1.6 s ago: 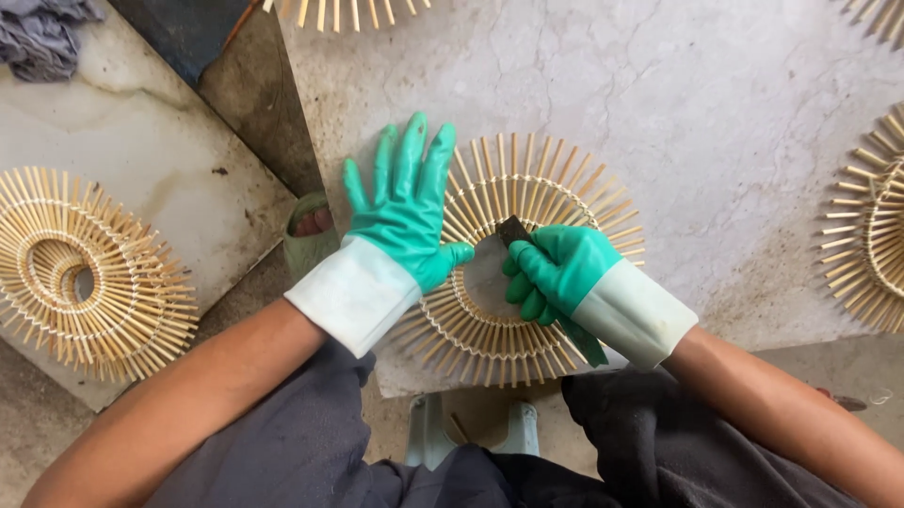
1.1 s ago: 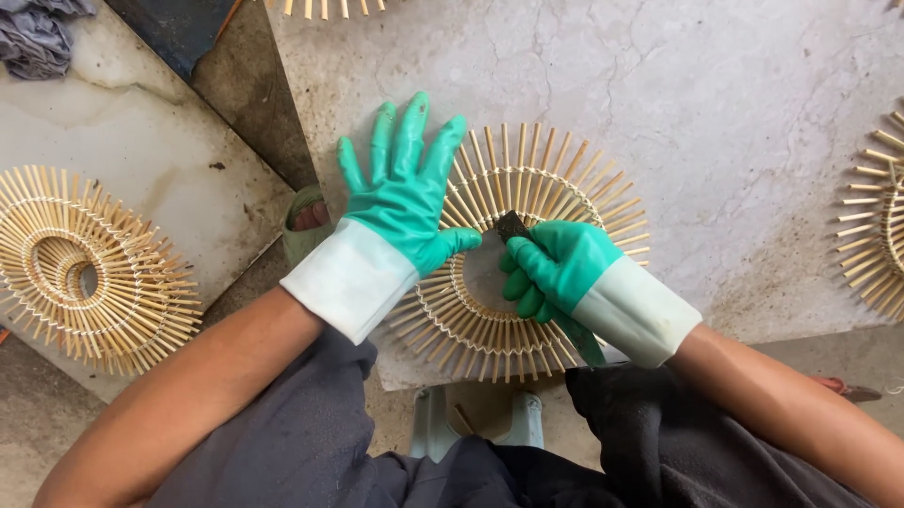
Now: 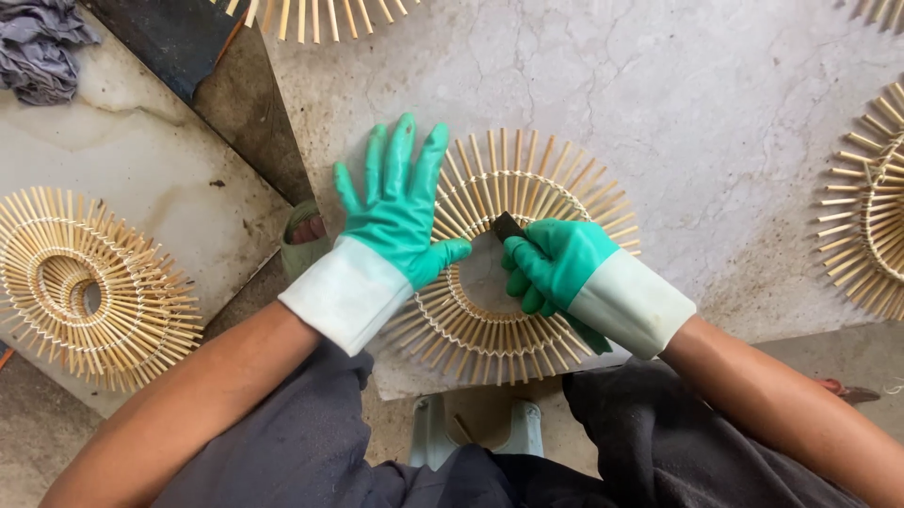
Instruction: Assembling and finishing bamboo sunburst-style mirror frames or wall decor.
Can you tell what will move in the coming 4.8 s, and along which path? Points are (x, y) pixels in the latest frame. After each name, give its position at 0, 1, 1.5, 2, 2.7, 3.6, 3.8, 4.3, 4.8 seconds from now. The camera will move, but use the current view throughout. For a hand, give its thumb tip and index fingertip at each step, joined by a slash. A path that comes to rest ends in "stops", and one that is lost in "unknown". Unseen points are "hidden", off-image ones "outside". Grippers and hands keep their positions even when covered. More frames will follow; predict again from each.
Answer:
flat dark metal knife: (508, 230) (512, 230) (508, 229) (509, 228) (524, 208) (501, 232) (509, 225) stops
left hand: (467, 257)/(440, 132) (472, 253)/(440, 122) (465, 256)/(465, 132) (477, 249)/(452, 126) (470, 256)/(439, 129) (472, 254)/(431, 133) (472, 252)/(442, 130) stops
right hand: (511, 244)/(508, 273) (512, 246)/(507, 276) (509, 244)/(509, 272) (510, 243)/(505, 273) (527, 224)/(516, 248) (503, 249)/(499, 275) (511, 241)/(504, 271) (513, 240)/(510, 272) (508, 240)/(502, 268)

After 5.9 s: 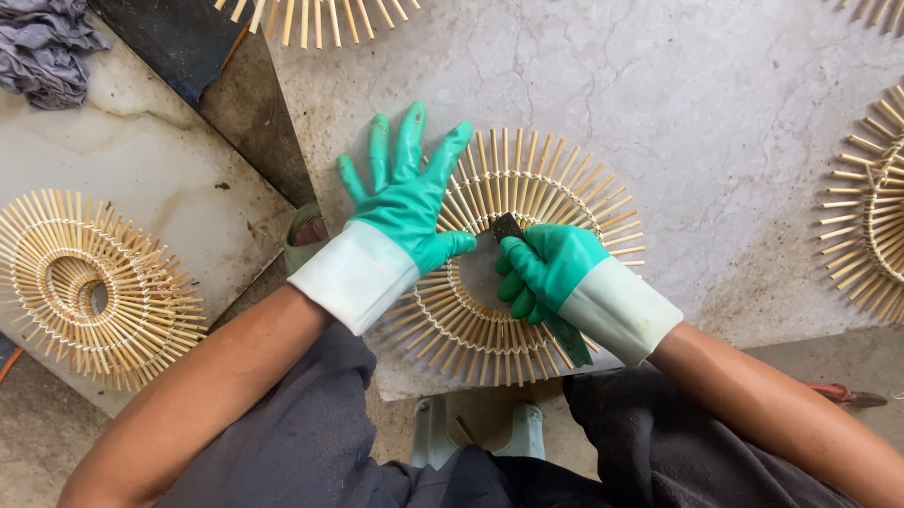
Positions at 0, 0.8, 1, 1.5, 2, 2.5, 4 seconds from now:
flat dark metal knife: (507, 230) (508, 257) (513, 229) (497, 234) stops
left hand: (472, 253)/(463, 132) (475, 249)/(436, 120) (473, 258)/(428, 129) (473, 257)/(427, 139) (473, 253)/(433, 133) (471, 258)/(451, 141) (474, 256)/(443, 136)
right hand: (506, 242)/(504, 274) (506, 281)/(530, 302) (515, 247)/(518, 278) (496, 245)/(500, 280) (505, 244)/(504, 276) (508, 244)/(503, 276) (501, 249)/(502, 280)

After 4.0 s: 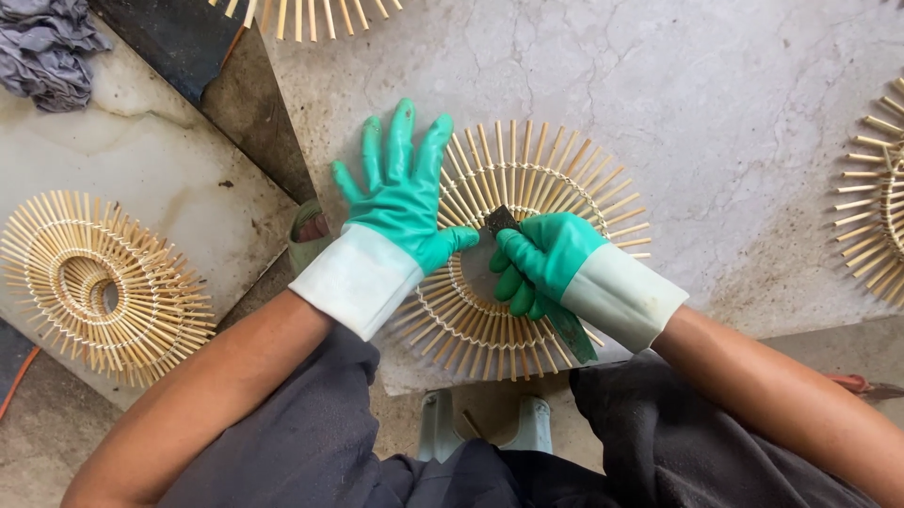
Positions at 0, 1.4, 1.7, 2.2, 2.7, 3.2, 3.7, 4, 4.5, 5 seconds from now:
flat dark metal knife: (501, 223) (509, 208) (508, 210) (518, 210) (520, 211) (514, 213) (504, 221) stops
left hand: (475, 247)/(440, 122) (445, 161)/(444, 129) (450, 161)/(444, 137) (488, 226)/(460, 99) (487, 232)/(471, 112) (479, 233)/(483, 114) (473, 242)/(429, 112) (474, 243)/(432, 119) (473, 245)/(431, 123) (473, 251)/(451, 121)
right hand: (503, 239)/(505, 271) (509, 223)/(509, 258) (504, 221)/(511, 259) (521, 222)/(512, 254) (523, 225)/(515, 255) (514, 229)/(511, 259) (506, 239)/(509, 266) (504, 230)/(507, 263) (511, 234)/(506, 260) (510, 236)/(506, 266)

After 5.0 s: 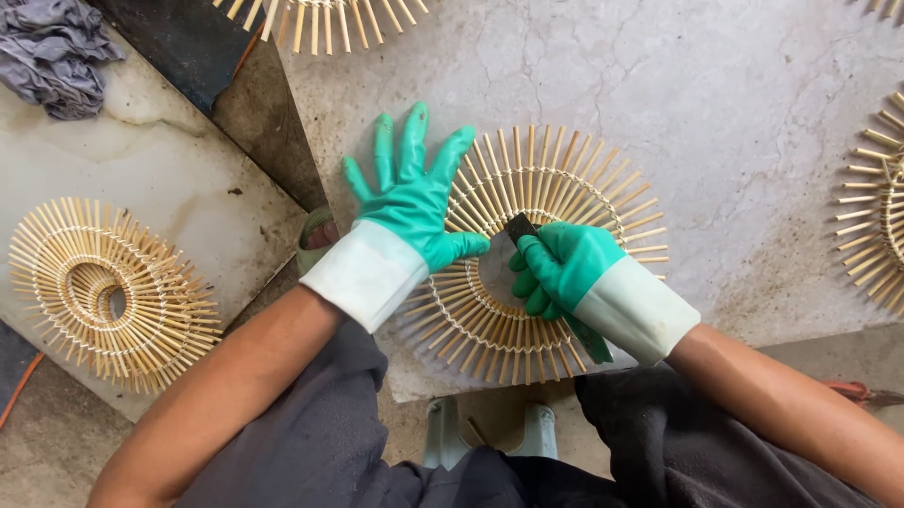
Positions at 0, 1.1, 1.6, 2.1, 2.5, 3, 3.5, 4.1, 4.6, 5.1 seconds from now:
left hand: (485, 259)/(465, 133) (490, 253)/(454, 124) (486, 259)/(471, 134) (485, 252)/(477, 124) (487, 255)/(441, 118) (493, 244)/(473, 115) (486, 256)/(444, 122) (484, 261)/(466, 132) (482, 262)/(484, 128) (477, 268)/(494, 133)

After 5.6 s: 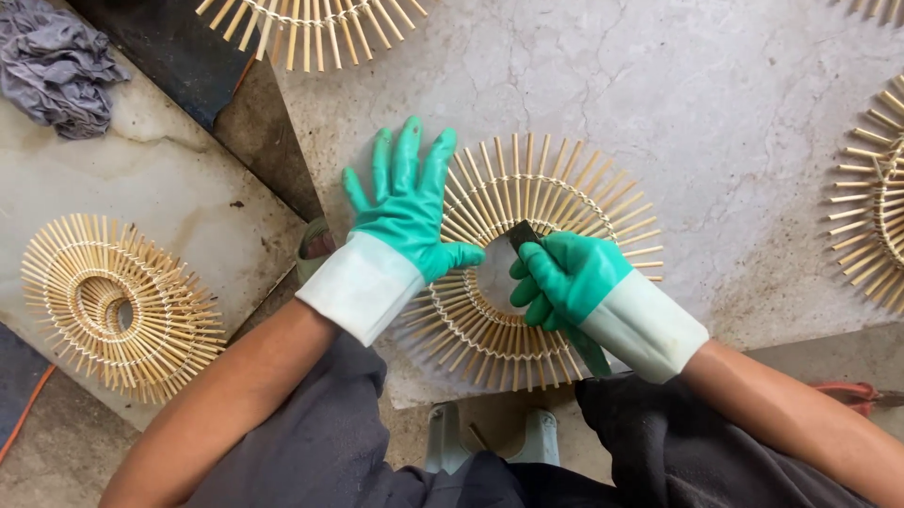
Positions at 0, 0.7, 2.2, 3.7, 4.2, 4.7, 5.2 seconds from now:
left hand: (477, 270)/(444, 136) (478, 273)/(480, 148) (490, 272)/(446, 135) (493, 268)/(474, 141) (491, 267)/(462, 139) (494, 260)/(474, 128) (485, 273)/(461, 149)

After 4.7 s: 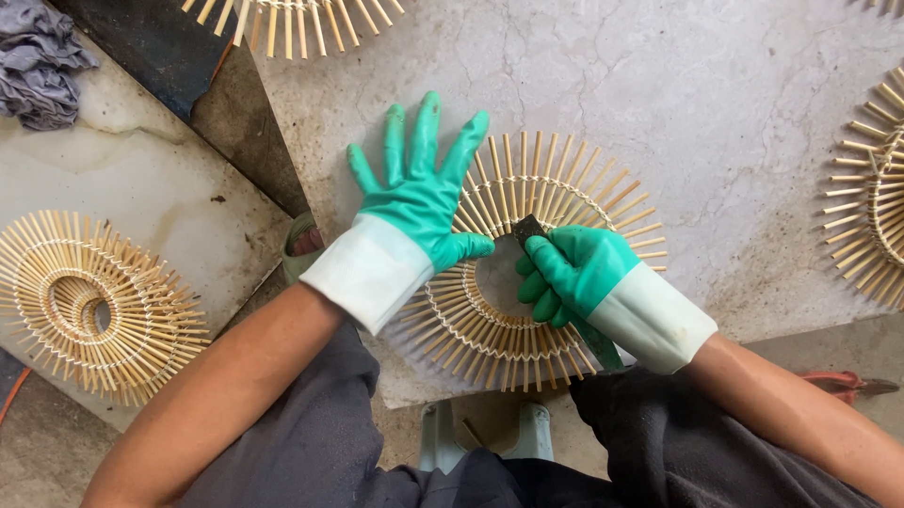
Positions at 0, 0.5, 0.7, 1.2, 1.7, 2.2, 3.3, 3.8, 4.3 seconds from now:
left hand: (496, 255)/(478, 114) (486, 267)/(463, 136) (491, 262)/(448, 119) (496, 258)/(479, 129) (486, 258)/(447, 128) (494, 260)/(460, 126) (493, 260)/(472, 125) (488, 263)/(476, 131) (491, 258)/(480, 129)

